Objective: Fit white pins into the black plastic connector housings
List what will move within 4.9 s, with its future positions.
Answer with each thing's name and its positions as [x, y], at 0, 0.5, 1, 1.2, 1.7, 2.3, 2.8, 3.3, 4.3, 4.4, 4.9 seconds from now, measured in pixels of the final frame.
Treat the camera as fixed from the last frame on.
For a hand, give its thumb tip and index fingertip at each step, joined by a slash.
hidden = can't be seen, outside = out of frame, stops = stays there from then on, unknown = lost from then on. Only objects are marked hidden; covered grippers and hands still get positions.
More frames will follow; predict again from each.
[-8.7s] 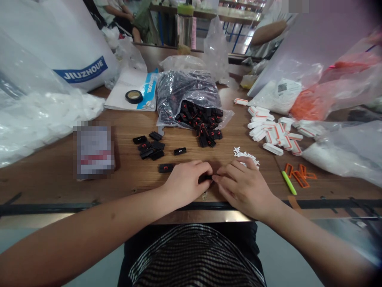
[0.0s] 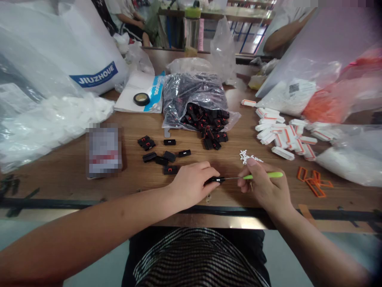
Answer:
green-handled awl: [264, 175] [263, 178] [266, 179] [267, 179] [262, 179] [264, 180] [284, 175] [297, 188] stops
black connector housing: [215, 180] [215, 180] [216, 179] [216, 179] [216, 179] [216, 179] [215, 179] [187, 160] hidden hidden hidden
left hand: [219, 183]/[219, 178] [218, 183]/[219, 177] [218, 183]/[219, 177] [218, 183]/[219, 178] [218, 183]/[219, 178] [218, 183]/[219, 178] [218, 183]/[218, 178] [184, 162]/[187, 161] [214, 185]/[221, 169] [215, 186]/[222, 174] [216, 183]/[223, 180]

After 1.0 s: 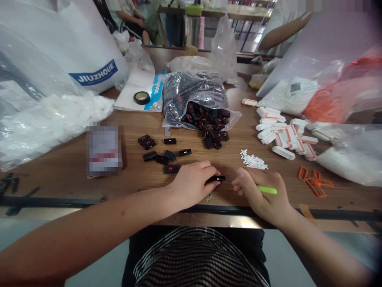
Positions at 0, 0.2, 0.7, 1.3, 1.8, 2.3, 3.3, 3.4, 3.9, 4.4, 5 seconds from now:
green-handled awl: [268, 178] [269, 179] [264, 179] [265, 180] [286, 175] [297, 187] stops
black connector housing: [217, 179] [217, 179] [216, 179] [216, 179] [216, 179] [187, 160] hidden hidden hidden hidden hidden
black connector housing: hidden hidden hidden hidden hidden hidden [221, 173] [219, 173] [218, 178] [219, 180] [216, 182]
left hand: [219, 182]/[219, 176] [219, 182]/[220, 177] [219, 182]/[219, 177] [218, 182]/[220, 177] [218, 182]/[219, 178] [185, 161]/[187, 160] [215, 184]/[222, 169] [216, 185]/[222, 173] [217, 183]/[224, 179] [217, 184]/[220, 179] [217, 185]/[220, 182]

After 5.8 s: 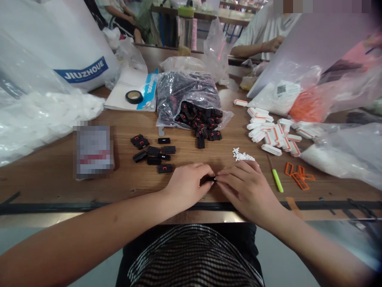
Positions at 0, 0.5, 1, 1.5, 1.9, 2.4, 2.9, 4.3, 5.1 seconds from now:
green-handled awl: [277, 179] [277, 179] [277, 179] [277, 179] [277, 179] [277, 179] [277, 179] [293, 182] [257, 170]
right hand: [221, 182]/[216, 182] [256, 170]/[251, 168] [263, 165]/[263, 168] [264, 165]/[263, 167] [249, 166]/[251, 170] [221, 179]/[221, 182] [221, 179]/[217, 182] [285, 179]/[285, 181] [239, 162]/[240, 177]

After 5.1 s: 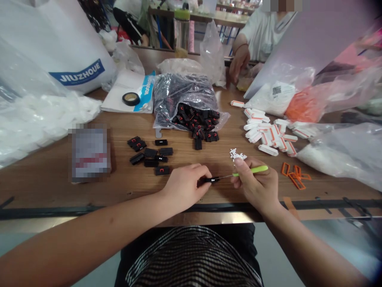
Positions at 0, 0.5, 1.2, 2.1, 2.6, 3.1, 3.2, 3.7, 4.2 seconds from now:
green-handled awl: [252, 171] [252, 174] [256, 177] [257, 180] [255, 181] [259, 180] [255, 180] [256, 182] [266, 178]
right hand: [235, 163]/[237, 178] [234, 165]/[237, 182] [239, 169]/[240, 185] [238, 169]/[239, 186] [236, 170]/[238, 186] [240, 169]/[239, 185] [239, 169]/[239, 185] [236, 172]/[235, 186] [249, 166]/[246, 183]

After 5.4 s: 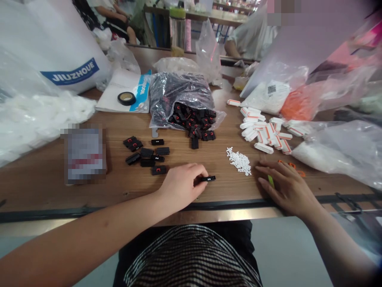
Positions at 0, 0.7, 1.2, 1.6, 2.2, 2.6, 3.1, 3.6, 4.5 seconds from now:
green-handled awl: [271, 181] [266, 178] [262, 175] stops
black connector housing: [207, 179] [187, 165] [174, 154] [175, 153] [176, 153] [192, 154] [212, 154] [227, 91] hidden
black connector housing: [194, 143] [195, 144] [206, 158] [213, 173] [211, 182] [211, 183] [215, 185] [218, 182] [206, 180]
left hand: [203, 183]/[205, 179] [184, 167]/[181, 168] [173, 155]/[170, 155] [174, 154]/[172, 153] [208, 187]/[212, 179] [198, 173]/[197, 163] [213, 152]/[214, 148] [210, 174]/[214, 157] [204, 183]/[208, 179]
right hand: [261, 180]/[255, 169] [199, 148]/[196, 143] [209, 161]/[200, 142] [213, 175]/[207, 169] [220, 186]/[208, 167] [217, 189]/[207, 177] [217, 191]/[209, 182] [218, 187]/[215, 176] [255, 170]/[254, 173]

